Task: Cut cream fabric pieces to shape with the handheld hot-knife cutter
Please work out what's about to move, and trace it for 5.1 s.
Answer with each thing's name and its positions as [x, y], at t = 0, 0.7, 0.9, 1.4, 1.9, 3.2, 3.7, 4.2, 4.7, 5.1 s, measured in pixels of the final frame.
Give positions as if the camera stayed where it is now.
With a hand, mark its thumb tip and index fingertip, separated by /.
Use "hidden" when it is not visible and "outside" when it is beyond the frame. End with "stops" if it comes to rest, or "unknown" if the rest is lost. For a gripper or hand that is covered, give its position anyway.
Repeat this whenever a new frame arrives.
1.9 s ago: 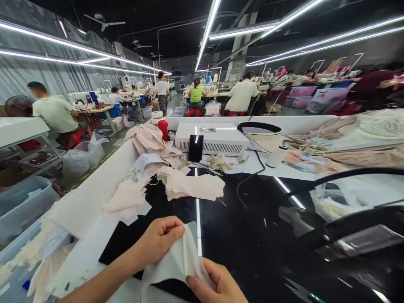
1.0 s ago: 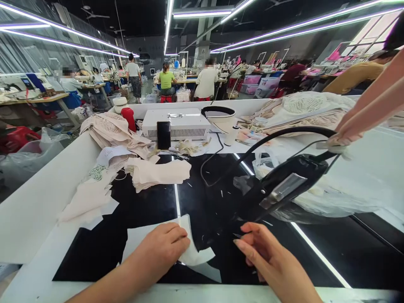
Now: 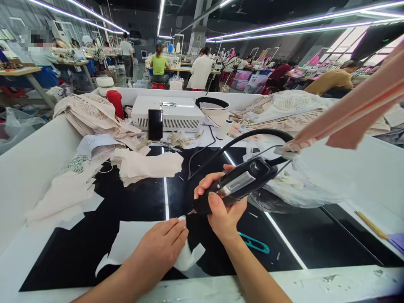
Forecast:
black handheld hot-knife cutter: [235, 186] [233, 187] [232, 188] [231, 188] [230, 189] [221, 188] [232, 200] [243, 211] [274, 223] [261, 223]
cream fabric piece: [146, 241] [145, 242] [143, 242] [143, 241] [143, 241] [139, 240] [138, 232] [134, 232] stops
left hand: [181, 237]/[187, 230] [180, 238]/[187, 230] [177, 239]/[187, 232] [179, 237]/[186, 232] [177, 237]/[185, 231] [182, 236]/[186, 231] [184, 222]/[184, 225] [170, 211]/[174, 207] [169, 231]/[178, 238] [183, 256]/[191, 250]
right hand: [209, 190]/[223, 169] [207, 193]/[220, 172] [204, 192]/[218, 172] [206, 192]/[219, 171] [204, 193]/[218, 171] [198, 192]/[209, 175] unknown

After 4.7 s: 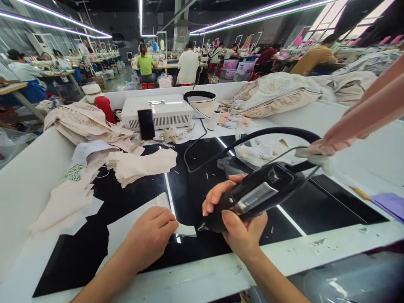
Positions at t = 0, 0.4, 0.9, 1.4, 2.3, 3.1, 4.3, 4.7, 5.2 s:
black handheld hot-knife cutter: [254, 197] [243, 199] [241, 197] [244, 194] [241, 200] [259, 199] [245, 189] [222, 183] [236, 183]
left hand: [170, 223]/[179, 228] [185, 244]/[192, 238] [185, 241]/[190, 230] [183, 241]/[190, 231] [183, 241]/[190, 232] [184, 238]/[188, 228] [179, 232]/[183, 227] stops
right hand: [221, 208]/[230, 181] [215, 209]/[224, 182] [212, 207]/[222, 181] [216, 205]/[225, 179] [213, 206]/[223, 182] [222, 208]/[234, 183] [213, 195]/[225, 174] [195, 190]/[208, 171] [205, 189]/[218, 171]

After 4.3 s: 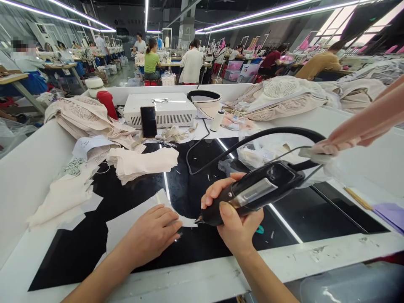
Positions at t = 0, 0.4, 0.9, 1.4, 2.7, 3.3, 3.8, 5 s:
black handheld hot-knife cutter: [251, 193] [228, 185] [241, 187] [242, 190] [245, 197] [232, 167] [218, 169] [209, 170]
cream fabric piece: [131, 224] [130, 224] [132, 223] [131, 223] [131, 223] [165, 225] [161, 238] [155, 238]
left hand: [178, 232]/[182, 228] [180, 232]/[183, 227] [178, 233]/[181, 229] [176, 232]/[180, 229] [177, 232]/[181, 229] [166, 220]/[168, 227] [171, 215]/[176, 213] [166, 217]/[171, 208]
right hand: [217, 197]/[231, 177] [199, 191]/[213, 172] [209, 191]/[223, 173] [211, 195]/[225, 176] [213, 201]/[226, 182] [203, 176]/[219, 167] [194, 182]/[208, 172] [188, 183]/[200, 174]

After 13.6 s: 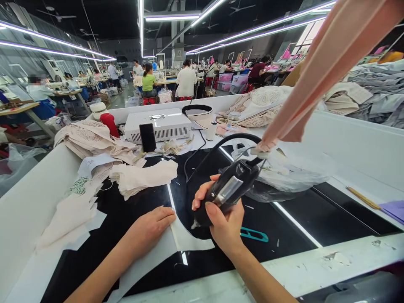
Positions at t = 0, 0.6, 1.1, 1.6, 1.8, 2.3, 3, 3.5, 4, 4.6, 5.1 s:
black handheld hot-knife cutter: [227, 191] [201, 175] [201, 176] [202, 174] [201, 175] [206, 179] [215, 184] [207, 185] [217, 192] [224, 200] [242, 212]
cream fabric piece: [161, 248] [160, 251] [160, 251] [159, 250] [159, 251] [159, 251] [162, 251] [161, 251] [160, 253] [168, 242] [156, 234]
left hand: [167, 223]/[178, 219] [167, 224]/[178, 220] [166, 223]/[178, 220] [166, 222]/[178, 219] [165, 223]/[178, 220] [165, 223]/[178, 219] [176, 231]/[181, 228] [174, 236]/[182, 234] [174, 238]/[182, 236] [172, 237]/[181, 234] [187, 240]/[193, 243]
right hand: [205, 201]/[211, 181] [183, 183]/[191, 170] [183, 183]/[191, 171] [183, 182]/[192, 170] [181, 182]/[190, 171] [187, 188]/[195, 174] [194, 193]/[200, 178] [187, 195]/[193, 180] [195, 201]/[202, 183] [204, 210]/[207, 199] [217, 225]/[218, 209]

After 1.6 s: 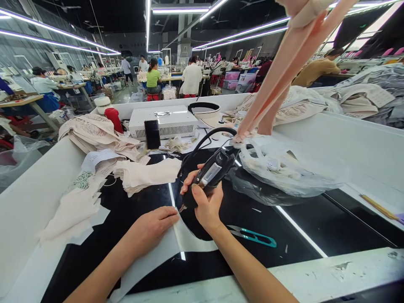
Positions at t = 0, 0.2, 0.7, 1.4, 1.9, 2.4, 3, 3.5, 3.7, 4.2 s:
black handheld hot-knife cutter: [211, 175] [209, 175] [216, 180] [226, 186] [217, 186] [227, 195] [235, 203] [254, 217] [253, 220] [259, 222]
cream fabric piece: [162, 249] [162, 250] [162, 250] [165, 250] [164, 250] [163, 252] [171, 242] [159, 233] [152, 237] [149, 239]
left hand: [169, 221]/[181, 219] [169, 222]/[181, 219] [168, 222]/[182, 219] [180, 231]/[185, 228] [177, 236]/[185, 234] [178, 238]/[185, 236] [176, 237]/[185, 234] [191, 241]/[196, 244] [187, 243]/[192, 246] [187, 247]/[192, 244]
right hand: [191, 182]/[200, 170] [188, 182]/[197, 171] [195, 189]/[203, 175] [203, 195]/[209, 179] [195, 196]/[202, 180] [204, 203]/[211, 184] [214, 213]/[215, 201] [227, 229]/[227, 212] [227, 230]/[230, 215] [230, 231]/[235, 212]

